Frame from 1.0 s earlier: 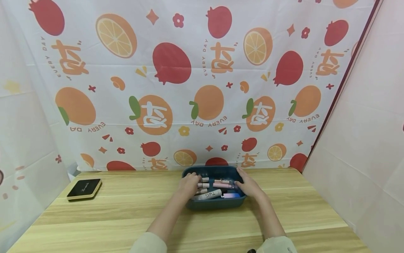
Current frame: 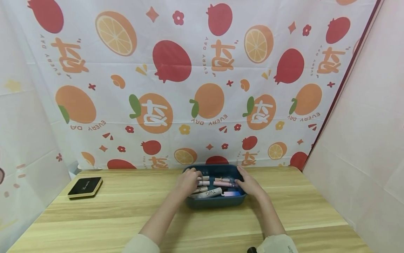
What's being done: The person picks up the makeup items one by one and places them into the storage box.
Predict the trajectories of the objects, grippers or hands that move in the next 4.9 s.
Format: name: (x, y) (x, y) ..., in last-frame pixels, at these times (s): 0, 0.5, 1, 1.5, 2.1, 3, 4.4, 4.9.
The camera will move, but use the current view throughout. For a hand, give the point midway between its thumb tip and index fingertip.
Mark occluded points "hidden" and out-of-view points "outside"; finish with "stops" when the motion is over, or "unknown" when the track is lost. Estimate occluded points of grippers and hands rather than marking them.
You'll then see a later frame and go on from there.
left hand: (189, 181) (186, 178) (179, 176) (169, 177) (162, 179) (136, 181) (87, 185) (80, 188)

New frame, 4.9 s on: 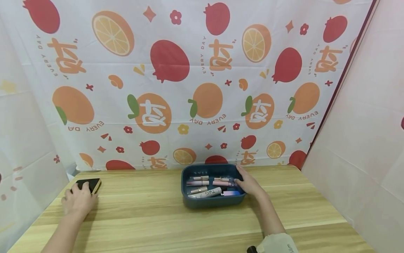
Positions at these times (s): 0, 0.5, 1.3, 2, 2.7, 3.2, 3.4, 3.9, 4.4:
black and gold square compact: (84, 188) (84, 188) (84, 188) (84, 188) (89, 185) (97, 182) (100, 181) (108, 178) (113, 178)
left hand: (78, 190) (78, 189) (77, 188) (78, 188) (81, 184) (90, 182) (92, 182) (99, 180) (104, 179)

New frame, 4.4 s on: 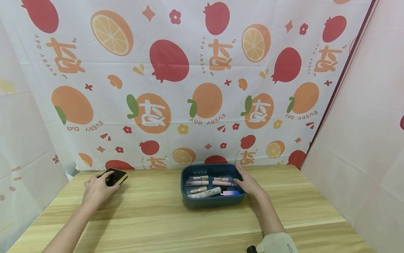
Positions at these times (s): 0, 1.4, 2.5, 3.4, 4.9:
black and gold square compact: (112, 178) (122, 176) (133, 174) (143, 176) (158, 174)
left hand: (103, 179) (113, 178) (124, 177) (134, 179) (149, 177)

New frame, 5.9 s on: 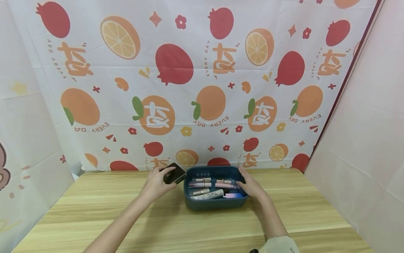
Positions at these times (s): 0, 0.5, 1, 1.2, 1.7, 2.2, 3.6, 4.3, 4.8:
black and gold square compact: (172, 174) (177, 173) (184, 174) (185, 174) (191, 175) (198, 177) (204, 182) (207, 183) (208, 184)
left hand: (163, 176) (168, 176) (175, 177) (177, 177) (183, 178) (189, 180) (196, 187) stops

